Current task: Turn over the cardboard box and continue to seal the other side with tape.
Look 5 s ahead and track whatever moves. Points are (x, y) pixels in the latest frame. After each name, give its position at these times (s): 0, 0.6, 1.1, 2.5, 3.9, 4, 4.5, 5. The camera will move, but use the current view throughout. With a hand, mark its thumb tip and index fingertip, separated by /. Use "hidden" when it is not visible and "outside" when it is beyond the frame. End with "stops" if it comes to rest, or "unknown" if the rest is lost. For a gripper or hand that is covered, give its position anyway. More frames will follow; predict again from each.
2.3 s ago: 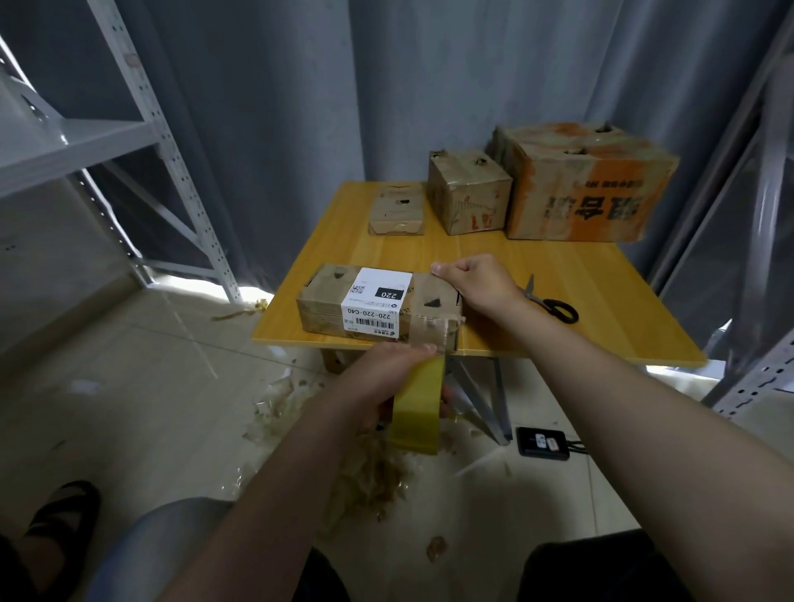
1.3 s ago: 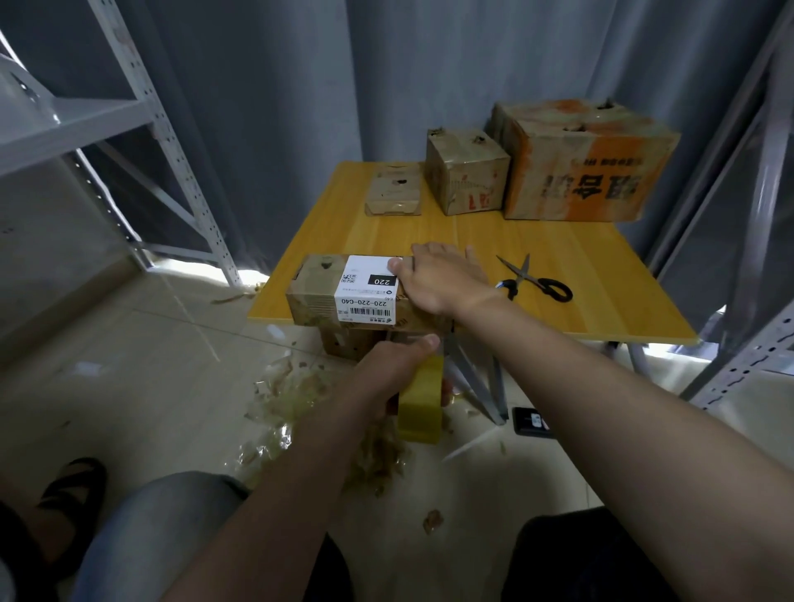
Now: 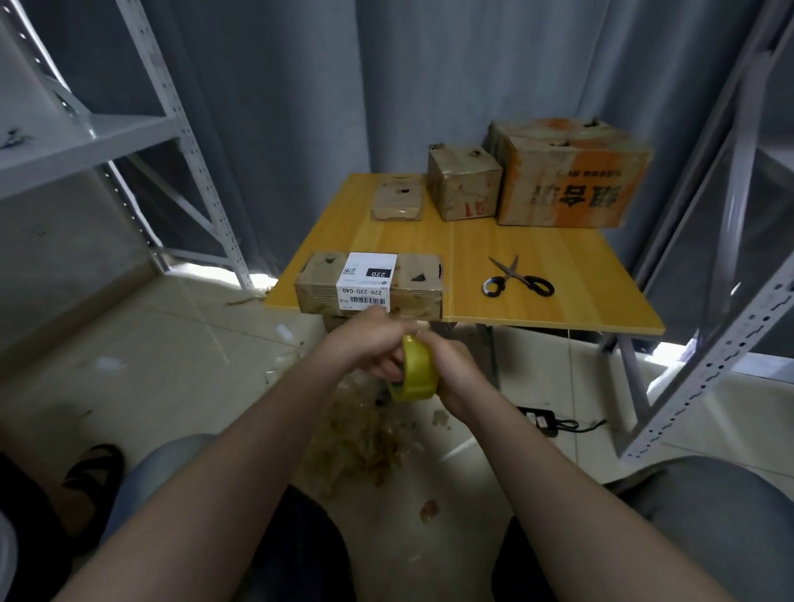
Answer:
long cardboard box with white label: (368, 284) (371, 284) (375, 280) (372, 274) (371, 264) (372, 266) (378, 278) (376, 281)
yellow tape roll: (414, 369) (412, 356) (423, 330) (422, 354) (417, 295) (420, 297) (422, 328) (422, 352)
left hand: (414, 324)/(406, 345) (372, 317)/(394, 265) (385, 291)/(402, 246) (389, 255)/(396, 237) (388, 294)/(391, 238) (391, 296)/(393, 238) (396, 301)/(396, 247) (396, 300)/(397, 247)
right hand: (414, 333)/(408, 344) (412, 328)/(407, 343) (428, 288)/(415, 306) (425, 321)/(406, 348) (412, 261)/(403, 273) (415, 258)/(405, 275) (416, 286)/(411, 308) (416, 315)/(406, 334)

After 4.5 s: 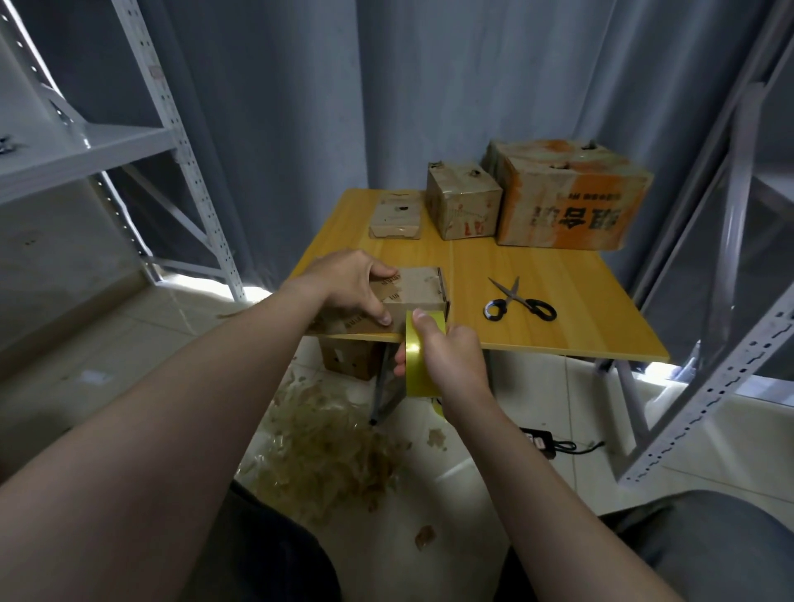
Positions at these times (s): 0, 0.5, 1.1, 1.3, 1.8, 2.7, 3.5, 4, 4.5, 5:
long cardboard box with white label: (377, 299) (376, 302) (375, 308) (374, 307) (374, 306) (385, 288) (391, 293) (383, 300) (386, 289) (384, 282)
yellow tape roll: (423, 354) (422, 378) (416, 384) (416, 397) (412, 390) (446, 294) (436, 371) (437, 376) (431, 351) (431, 337)
left hand: (396, 324)/(395, 267) (397, 323)/(397, 267) (390, 328)/(395, 272) (389, 335)/(392, 271) (372, 342)/(377, 294) (411, 293)/(413, 251) (410, 286)/(412, 250) (406, 276)/(408, 258) (406, 259)/(389, 270) (402, 279)/(411, 253)
right hand: (418, 310)/(412, 333) (417, 339)/(406, 359) (417, 351)/(404, 368) (413, 360)/(403, 378) (407, 357)/(397, 371) (445, 253)/(425, 276) (436, 328)/(423, 349) (438, 331)/(417, 359) (425, 320)/(413, 330) (425, 302)/(414, 313)

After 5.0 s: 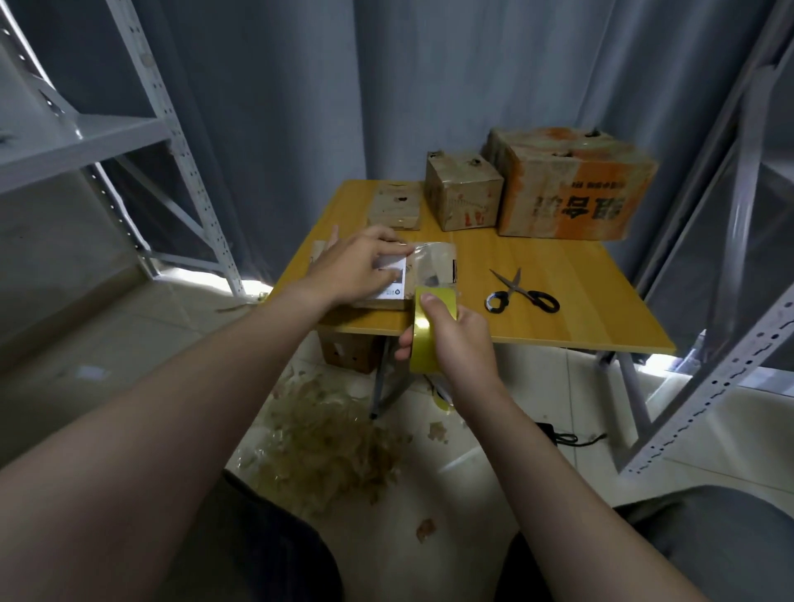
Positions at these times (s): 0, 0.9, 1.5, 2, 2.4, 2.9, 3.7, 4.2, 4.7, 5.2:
long cardboard box with white label: (383, 274) (381, 288) (379, 289) (379, 293) (378, 293) stops
yellow tape roll: (432, 330) (441, 297) (436, 328) (422, 390) (412, 381) (403, 386) (400, 389) (387, 374) (396, 404) (395, 397)
black-handled scissors: (519, 293) (519, 293) (519, 293) (519, 293) (519, 293) (519, 293) (502, 300) (375, 235) (380, 234) (393, 233)
left hand: (401, 271)/(411, 244) (406, 309)/(402, 257) (405, 311)/(403, 260) (402, 313)/(404, 262) (392, 307)/(386, 269) (415, 338)/(424, 339) (411, 341)/(419, 346) (403, 326)/(409, 340) (414, 339)/(411, 362) (406, 347)/(414, 355)
right hand: (426, 293)/(414, 305) (440, 260)/(425, 279) (434, 292)/(423, 313) (430, 346)/(413, 373) (421, 341)/(411, 356) (413, 342)/(417, 384) (498, 310)/(528, 313) (383, 255)/(383, 255) (380, 248)/(389, 248) (379, 254)/(393, 248)

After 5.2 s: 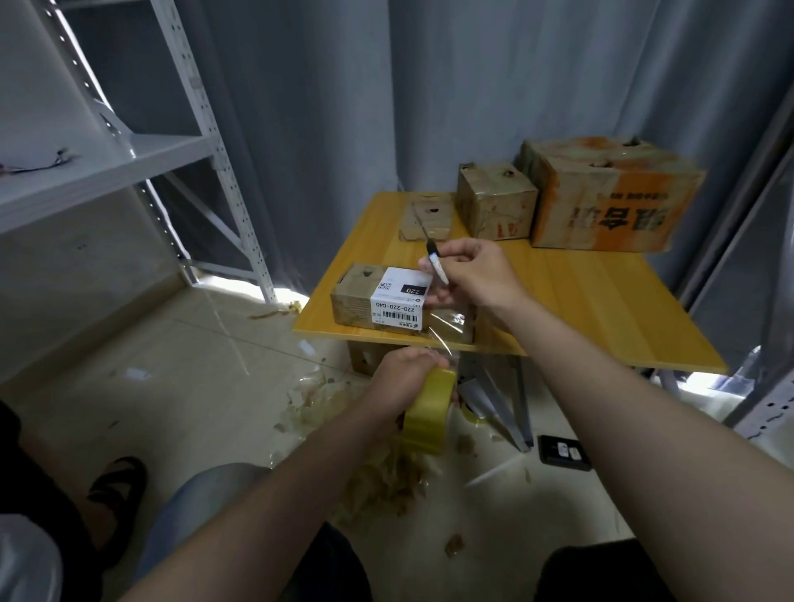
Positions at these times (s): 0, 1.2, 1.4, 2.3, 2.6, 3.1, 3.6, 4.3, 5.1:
yellow tape roll: (429, 408) (419, 421) (419, 424) (419, 422) (419, 424) (418, 448) (487, 361) (491, 244) (511, 246)
black-handled scissors: (431, 247) (484, 360) (488, 362) (476, 370) (472, 370) (462, 384) (559, 298) (551, 319) (551, 319)
left hand: (440, 359)/(448, 368) (435, 371)/(442, 381) (435, 373)/(442, 381) (434, 372)/(440, 381) (435, 372)/(440, 382) (441, 396)/(446, 405) (494, 302)/(512, 303) (503, 215)/(500, 192) (511, 212)/(504, 193)
right hand: (415, 267)/(429, 261) (491, 384)/(501, 377) (491, 386)/(504, 382) (474, 388)/(486, 385) (465, 387)/(473, 378) (464, 401)/(473, 397) (540, 301)/(569, 316) (501, 203)/(500, 202) (510, 191)/(511, 190)

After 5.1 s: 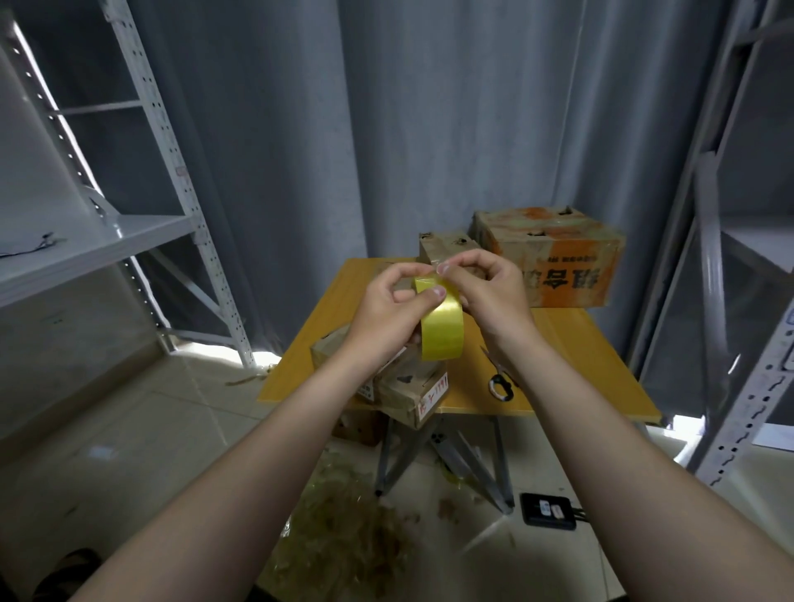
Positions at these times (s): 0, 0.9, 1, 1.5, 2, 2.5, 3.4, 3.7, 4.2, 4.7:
long cardboard box with white label: (381, 372) (392, 377) (392, 377) (362, 327) (394, 337) (419, 338) (419, 316) (425, 314) (438, 317) (434, 317)
yellow tape roll: (439, 319) (510, 336) (509, 339) (522, 330) stops
left hand: (441, 288)/(435, 272) (380, 412)/(421, 344) (382, 409)/(422, 343) (399, 304)/(366, 293) (433, 325)/(384, 306) (454, 328)/(404, 297) (425, 298)/(412, 280) (448, 308)/(411, 256) (470, 323)/(432, 267) (447, 305)/(413, 270)
right hand: (438, 270)/(438, 270) (504, 338)/(510, 302) (499, 342)/(507, 309) (462, 268)/(456, 279) (425, 230)/(421, 282) (483, 249)/(458, 277) (464, 242)/(441, 257) (463, 239)/(459, 256) (495, 223)/(471, 245) (499, 234)/(482, 244)

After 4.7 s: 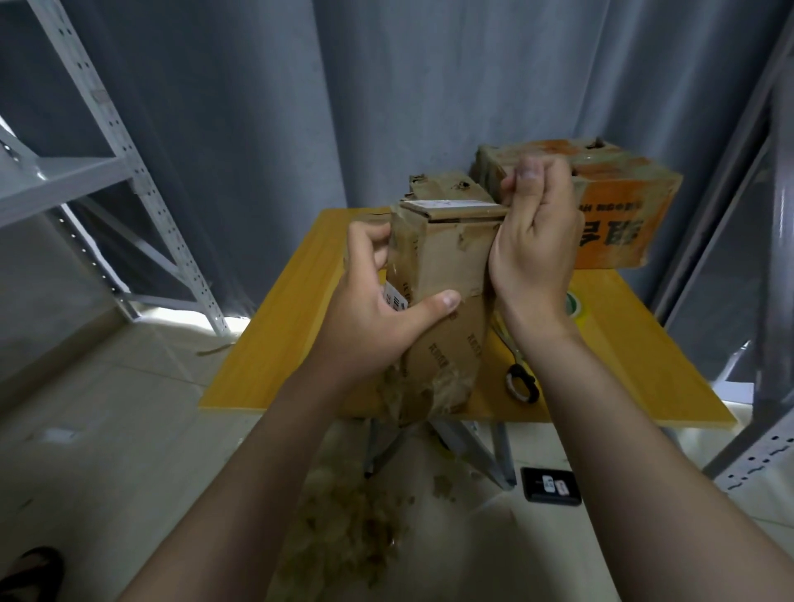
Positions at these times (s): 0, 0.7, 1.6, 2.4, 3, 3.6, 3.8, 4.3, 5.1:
long cardboard box with white label: (440, 310) (413, 298) (429, 309) (438, 316) (450, 316) (449, 318) (424, 292) (285, 258) (296, 246)
left hand: (458, 285)/(404, 229) (396, 270)/(389, 233) (473, 315)/(387, 206) (433, 306)/(396, 214) (462, 313)/(399, 214) (440, 308)/(397, 224) (400, 271)/(360, 222) (236, 232)/(256, 226) (253, 254)/(268, 256)
right hand: (537, 169)/(508, 187) (473, 184)/(436, 203) (503, 171)/(480, 216) (490, 177)/(462, 202) (510, 168)/(514, 189) (542, 199)/(521, 197) (463, 216)/(445, 244) (333, 297)/(336, 323) (311, 240)/(316, 272)

